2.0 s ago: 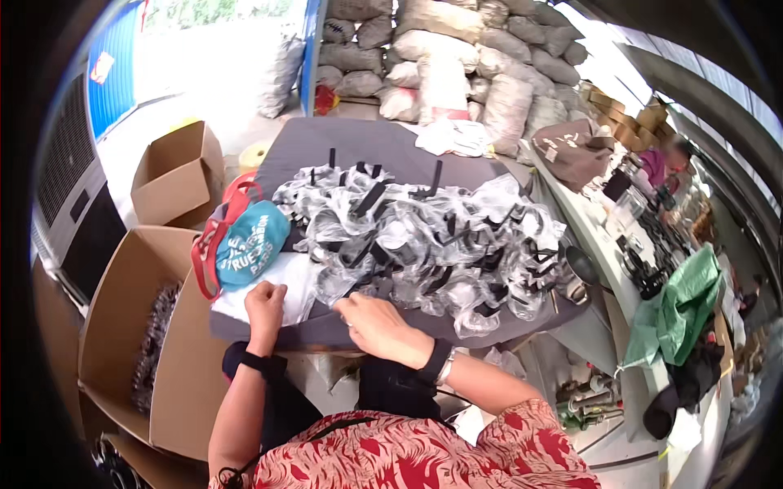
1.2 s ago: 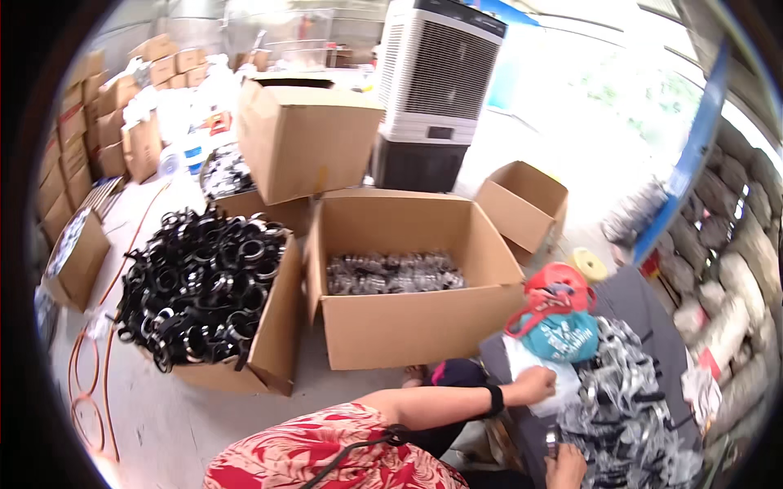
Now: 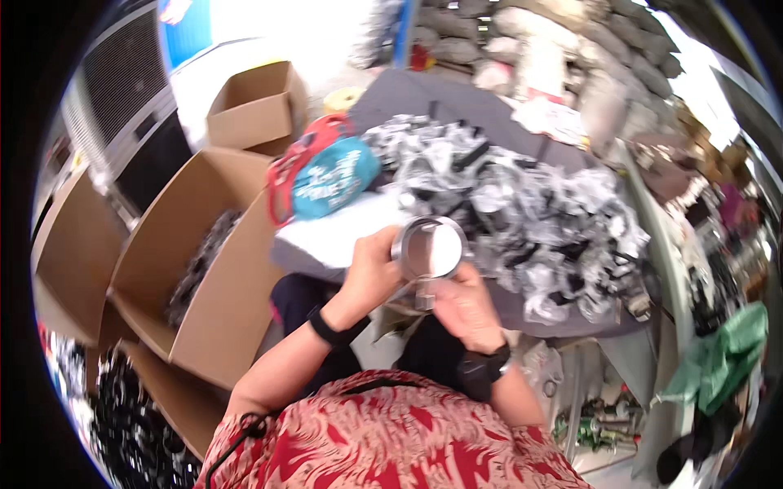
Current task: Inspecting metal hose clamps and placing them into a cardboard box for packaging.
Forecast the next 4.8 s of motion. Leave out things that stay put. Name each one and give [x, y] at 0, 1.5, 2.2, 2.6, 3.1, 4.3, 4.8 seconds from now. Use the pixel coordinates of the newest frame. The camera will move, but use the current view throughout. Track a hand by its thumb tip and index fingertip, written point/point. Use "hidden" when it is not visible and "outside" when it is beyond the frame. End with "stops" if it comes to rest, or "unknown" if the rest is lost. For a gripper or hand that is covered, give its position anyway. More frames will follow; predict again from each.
metal ring clamp with black handle: [431, 248] [471, 249] [466, 246] [473, 231] [435, 252] [427, 255] [427, 255]
clear plastic bag: [422, 279] [447, 265] [456, 282] [462, 254] [426, 250] [429, 256] [429, 256]
stack of white plastic bags: [343, 230] [343, 230] [343, 230] [343, 230] [343, 230] [320, 238] [336, 245]
left hand: [407, 256]/[405, 244] [460, 337]/[451, 331] [437, 299]/[437, 304] [378, 284]/[372, 294] [317, 242]/[316, 251] [265, 225]/[263, 223] [293, 237]/[289, 232]
right hand: [425, 282]/[418, 260] [466, 275]/[470, 251] [470, 276]/[470, 257] [461, 259]/[467, 246] [452, 255]/[456, 245] [332, 255]/[324, 244] [338, 224]/[331, 221]

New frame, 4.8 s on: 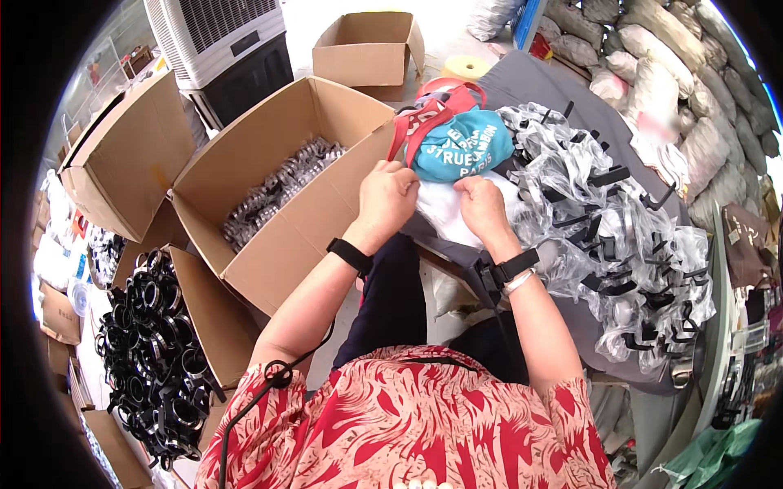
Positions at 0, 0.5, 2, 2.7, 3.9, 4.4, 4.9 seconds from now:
stack of white plastic bags: [450, 210] [456, 208] [603, 378] [549, 416] hidden hidden hidden
teal tote bag with red handles: [459, 142] [459, 142] [459, 142] [459, 142] [459, 142] [455, 138] [566, 219]
left hand: [416, 189]/[414, 183] [443, 221]/[446, 206] [495, 219]/[499, 215] [524, 249]/[524, 242] [491, 182]/[490, 157] [437, 122]/[435, 113] [577, 179]/[615, 116]
right hand: [465, 192]/[458, 186] [462, 179]/[482, 169] [628, 387]/[635, 360] [553, 427]/[560, 421] [543, 415]/[545, 416] [548, 351]/[548, 352] [688, 334]/[709, 259]

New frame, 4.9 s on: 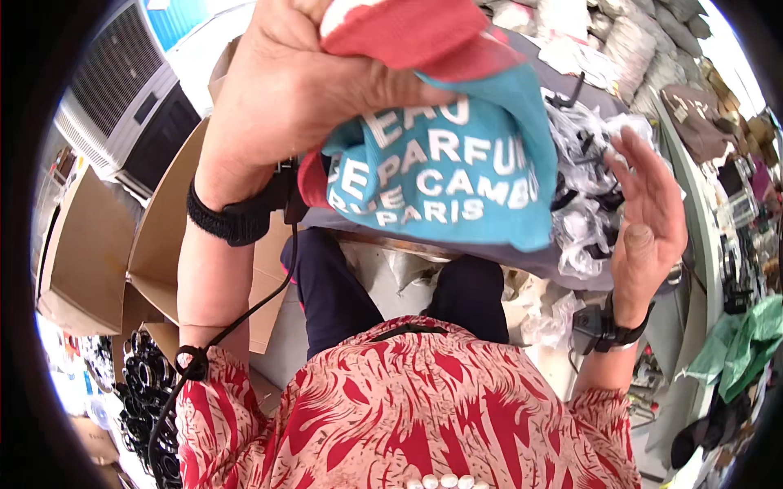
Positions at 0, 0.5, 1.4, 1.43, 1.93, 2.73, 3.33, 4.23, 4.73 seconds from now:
teal tote bag with red handles: [440, 153] [557, 329] [529, 372] [529, 372] hidden hidden hidden hidden hidden
clear glass jar: [738, 210] [738, 210] [738, 210] [738, 210] [738, 210] [740, 207] [662, 171] [587, 183] [695, 132]
left hand: [396, 108]/[407, 19] [632, 312]/[683, 77] unknown
right hand: [638, 234]/[644, 137] [600, 346]/[603, 321] [562, 383]/[569, 384] [567, 376]/[575, 376] [717, 235]/[735, 243] [717, 203]/[734, 219] [554, 213]/[593, 81] [469, 216]/outside [665, 119]/outside

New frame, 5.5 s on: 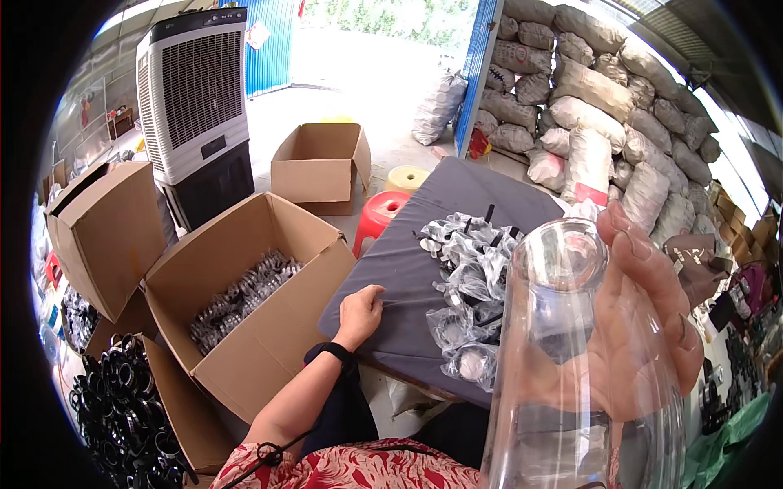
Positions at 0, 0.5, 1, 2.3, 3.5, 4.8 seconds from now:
clear glass jar: [581, 361] [585, 362] [582, 358] [717, 320] [720, 344] [704, 341]
bagged metal ring clamp: [450, 330] [450, 330] [450, 330] [450, 330] [450, 330] [420, 302]
right hand: [500, 355]/[688, 309] [559, 365]/[689, 285] [688, 356]/[631, 253] [677, 339]/[713, 311] [708, 347]/[716, 359] [424, 313]/[432, 313]

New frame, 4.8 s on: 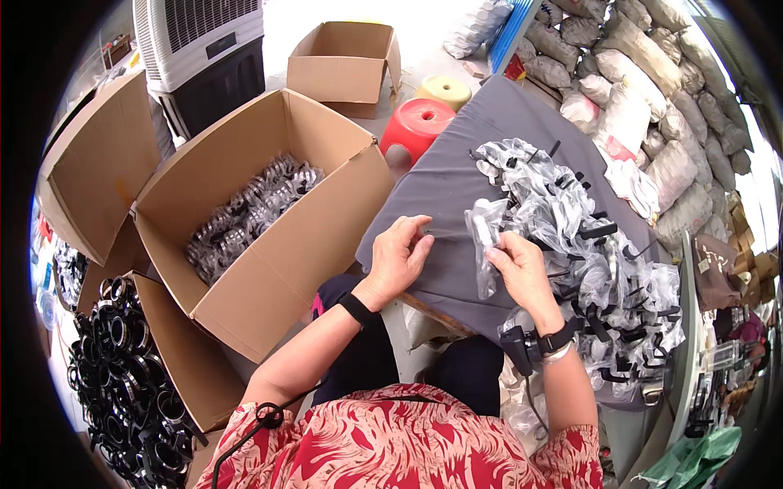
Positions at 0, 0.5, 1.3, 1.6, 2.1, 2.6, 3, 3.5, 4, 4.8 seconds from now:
metal ring clamp with black handle: [516, 325] [516, 325] [516, 325] [519, 325] [522, 324] [472, 212] [465, 235] hidden hidden hidden
clear plastic bag: [516, 325] [516, 325] [516, 325] [518, 325] [520, 325] [476, 233] [471, 247] hidden hidden hidden
bagged metal ring clamp: [486, 241] [436, 264] [432, 266] [430, 252] [434, 249] [441, 248] [444, 246] [441, 248] [445, 251] [461, 244]
bagged metal ring clamp: hidden hidden [464, 166] [444, 241] [447, 246] [452, 243] hidden hidden hidden hidden
bagged metal ring clamp: hidden hidden hidden hidden hidden hidden hidden [564, 183] [470, 232] [484, 242]
left hand: [427, 243]/[429, 224] [446, 262]/[450, 232] [440, 251]/[431, 206] [442, 251]/[443, 210] [442, 244]/[447, 214] [449, 247]/[453, 206] [454, 248]/[452, 213] [458, 248]/[456, 214] [459, 246]/[459, 205] [463, 245]/[471, 208]
right hand: [487, 255]/[496, 256] [467, 224]/[459, 218] [467, 179]/[473, 180] [448, 246]/[448, 248] [523, 345]/[526, 336] [475, 230]/[484, 226] [487, 229]/[495, 226] [553, 201]/[567, 204] [463, 215]/[469, 218] [476, 218]/[475, 230]

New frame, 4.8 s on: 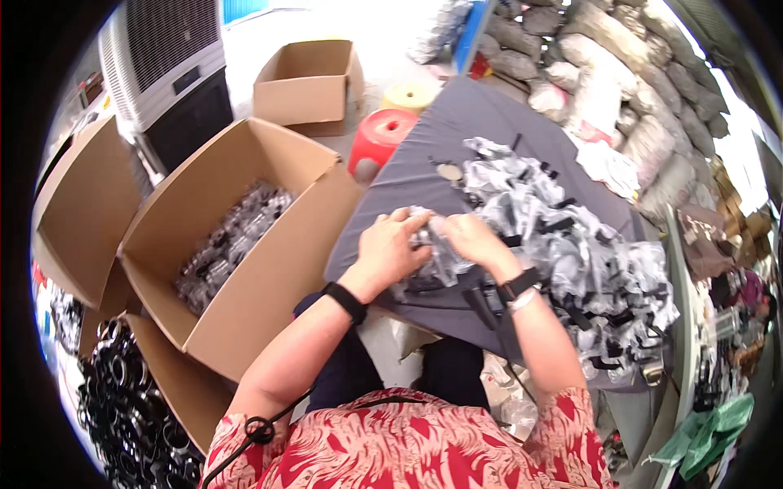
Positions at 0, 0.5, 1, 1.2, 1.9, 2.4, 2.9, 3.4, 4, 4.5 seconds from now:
bagged metal ring clamp: [420, 251] [399, 248] [401, 248] [403, 248] [397, 260] [411, 248] [414, 247] [413, 248] [392, 242] [401, 237]
bagged metal ring clamp: [443, 244] [421, 260] [427, 257] [429, 259] hidden hidden hidden hidden hidden hidden
bagged metal ring clamp: hidden hidden [467, 218] [468, 217] [414, 222] [437, 236] [437, 229] [434, 244] [419, 236] [420, 229]
left hand: [421, 251]/[424, 214] [411, 256]/[421, 216] [412, 257]/[421, 217] [411, 257]/[420, 217] [406, 258]/[413, 219] [425, 256]/[424, 215] [431, 249]/[419, 216] [425, 250]/[416, 208] [411, 271]/[382, 202] [409, 256]/[399, 204]
right hand: [430, 222]/[434, 234] [422, 230]/[426, 241] [460, 238]/[458, 238] [460, 241]/[461, 238] [415, 218]/[421, 221] [431, 233]/[425, 236] [435, 207]/[439, 224] [429, 232]/[419, 231] [410, 234]/[403, 226] [415, 238]/[407, 230]

